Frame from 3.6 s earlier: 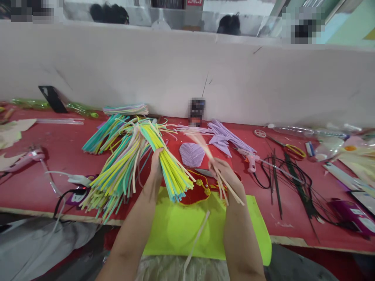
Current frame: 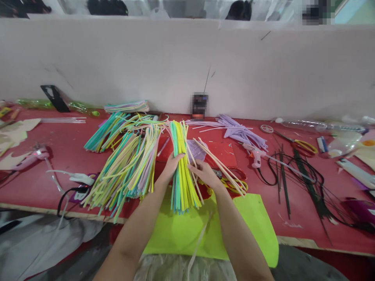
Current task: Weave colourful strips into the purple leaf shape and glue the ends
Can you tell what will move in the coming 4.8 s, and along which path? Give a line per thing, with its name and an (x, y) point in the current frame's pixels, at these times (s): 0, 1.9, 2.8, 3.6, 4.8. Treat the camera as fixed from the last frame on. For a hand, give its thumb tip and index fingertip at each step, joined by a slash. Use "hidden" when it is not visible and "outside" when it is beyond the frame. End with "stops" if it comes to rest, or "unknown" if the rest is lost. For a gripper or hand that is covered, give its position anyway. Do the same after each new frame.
single peach strip: (195, 178) (229, 173) hidden hidden hidden
left hand: (184, 155)/(183, 152) (175, 150)/(177, 151) (189, 155)/(187, 149) (186, 158)/(185, 150) (190, 161)/(186, 150)
right hand: (190, 165)/(192, 170) (229, 167)/(230, 169) (189, 165)/(185, 161) (195, 163)/(192, 160) (194, 165)/(197, 150)

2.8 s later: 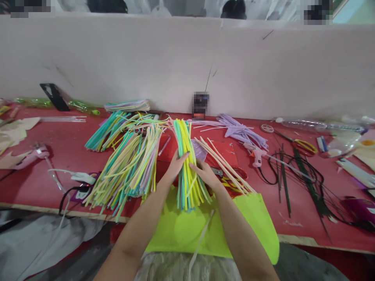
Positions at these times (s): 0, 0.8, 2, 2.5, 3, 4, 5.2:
pair of peach strips: hidden hidden hidden (195, 174) (197, 177) (220, 167) (195, 178)
left hand: (191, 154)/(188, 148) (188, 157)/(187, 149) (192, 160)/(187, 149) (190, 160)/(188, 149) (191, 163)/(189, 151) stops
right hand: (191, 164)/(187, 160) (197, 162)/(193, 159) (195, 164)/(199, 149) (197, 162)/(197, 150) (196, 165)/(198, 151) (201, 157)/(199, 150) (192, 165)/(199, 147)

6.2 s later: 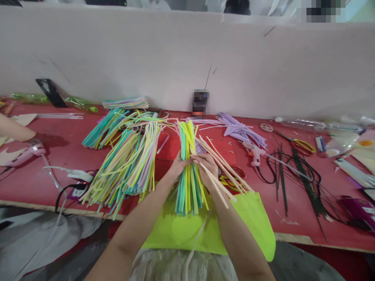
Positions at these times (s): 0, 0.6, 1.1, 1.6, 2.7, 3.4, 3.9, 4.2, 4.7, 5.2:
bundle of yellow and teal strips: (189, 166) (179, 161) (179, 161) (181, 161) (183, 162) (176, 158) (174, 155) (171, 152) (172, 153) (174, 154)
pair of peach strips: (212, 176) (237, 154) (233, 164) hidden hidden hidden hidden hidden hidden hidden
single peach strip: hidden hidden hidden hidden (197, 164) (206, 156) (219, 154) (231, 148) (235, 155) hidden
left hand: (194, 159)/(191, 150) (181, 149)/(176, 147) (182, 149)/(177, 147) (183, 151)/(178, 147) (188, 154)/(182, 147) (179, 149)/(173, 145) (176, 148)/(169, 143) (174, 147)/(165, 141) (175, 147)/(167, 142) (176, 148)/(169, 142)
right hand: (196, 161)/(191, 156) (239, 150)/(233, 149) (216, 152)/(212, 155) (200, 159)/(199, 159) (194, 164)/(192, 160) (209, 156)/(204, 159) (234, 150)/(226, 158) (245, 150)/(239, 155) (240, 152)/(237, 157) (256, 158)/(277, 153)

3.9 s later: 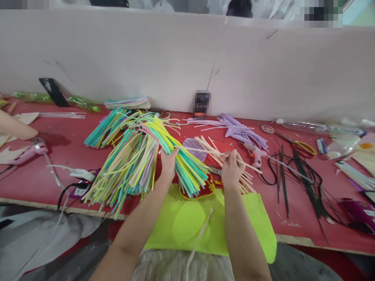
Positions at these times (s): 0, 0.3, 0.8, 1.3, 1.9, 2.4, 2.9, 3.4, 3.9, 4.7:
bundle of yellow and teal strips: (176, 155) (173, 152) (174, 153) (176, 154) (187, 162) (189, 158) (188, 159) (186, 157) (187, 157) (189, 155)
single peach strip: (221, 155) (233, 149) (237, 156) hidden hidden hidden hidden hidden hidden hidden
left hand: (178, 148)/(171, 144) (176, 147)/(167, 141) (177, 148)/(169, 142) (178, 148)/(171, 142) (186, 150)/(186, 146) (191, 156)/(188, 148) (189, 155)/(188, 147) (190, 154)/(185, 147) (192, 155)/(187, 146) (193, 156)/(188, 145)
right hand: (237, 151)/(228, 159) (247, 151)/(241, 156) (242, 153)/(239, 158) (258, 159)/(280, 154) (205, 158)/(197, 163) (198, 160)/(196, 157) (202, 159)/(198, 163) (204, 157)/(201, 162) (195, 164)/(194, 160) (195, 164)/(195, 155)

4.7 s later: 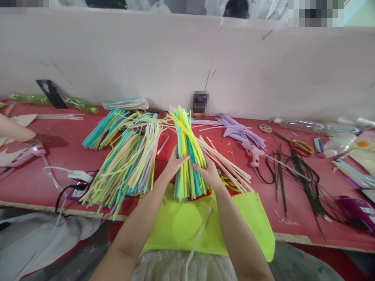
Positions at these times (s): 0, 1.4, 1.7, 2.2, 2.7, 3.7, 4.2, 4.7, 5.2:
bundle of yellow and teal strips: (187, 155) (193, 154) (193, 156) (191, 157) (192, 157) (192, 156) (186, 153) (175, 150) (169, 147)
single peach strip: hidden hidden (194, 171) (194, 169) (197, 171) (195, 170) (193, 169) (203, 166) (233, 155)
left hand: (191, 156)/(186, 145) (190, 157)/(187, 147) (193, 158)/(188, 145) (185, 154)/(187, 148) (191, 156)/(191, 149) (193, 158)/(190, 147) (194, 158)/(188, 148) (181, 150)/(176, 145) (178, 148)/(170, 142)
right hand: (193, 164)/(193, 155) (195, 162)/(203, 145) (196, 160)/(200, 145) (199, 159)/(205, 144) (197, 160)/(203, 144) (196, 160)/(200, 145) (185, 169)/(188, 153) (202, 164)/(193, 163) (249, 155)/(239, 157)

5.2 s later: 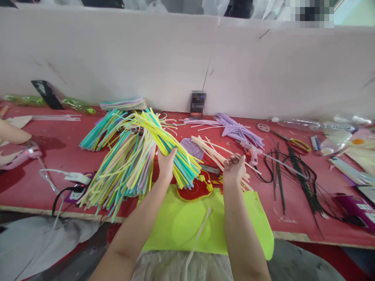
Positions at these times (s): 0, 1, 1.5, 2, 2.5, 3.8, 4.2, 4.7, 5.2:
bundle of yellow and teal strips: (168, 148) (175, 150) (181, 150) (178, 150) (174, 150) (167, 147) (167, 147) (164, 147) (185, 153)
left hand: (177, 148)/(169, 142) (180, 150)/(175, 145) (182, 152)/(179, 145) (179, 151)/(176, 143) (182, 151)/(175, 145) (179, 150)/(171, 143) (179, 150)/(169, 143) (175, 148)/(166, 142) (192, 155)/(186, 146)
right hand: (247, 155)/(238, 156) (211, 153)/(207, 152) (199, 156)/(193, 157) (204, 155)/(203, 151) (196, 163)/(189, 160) (191, 164)/(183, 157) (192, 164)/(183, 156) (193, 165)/(187, 160) (188, 168)/(183, 165)

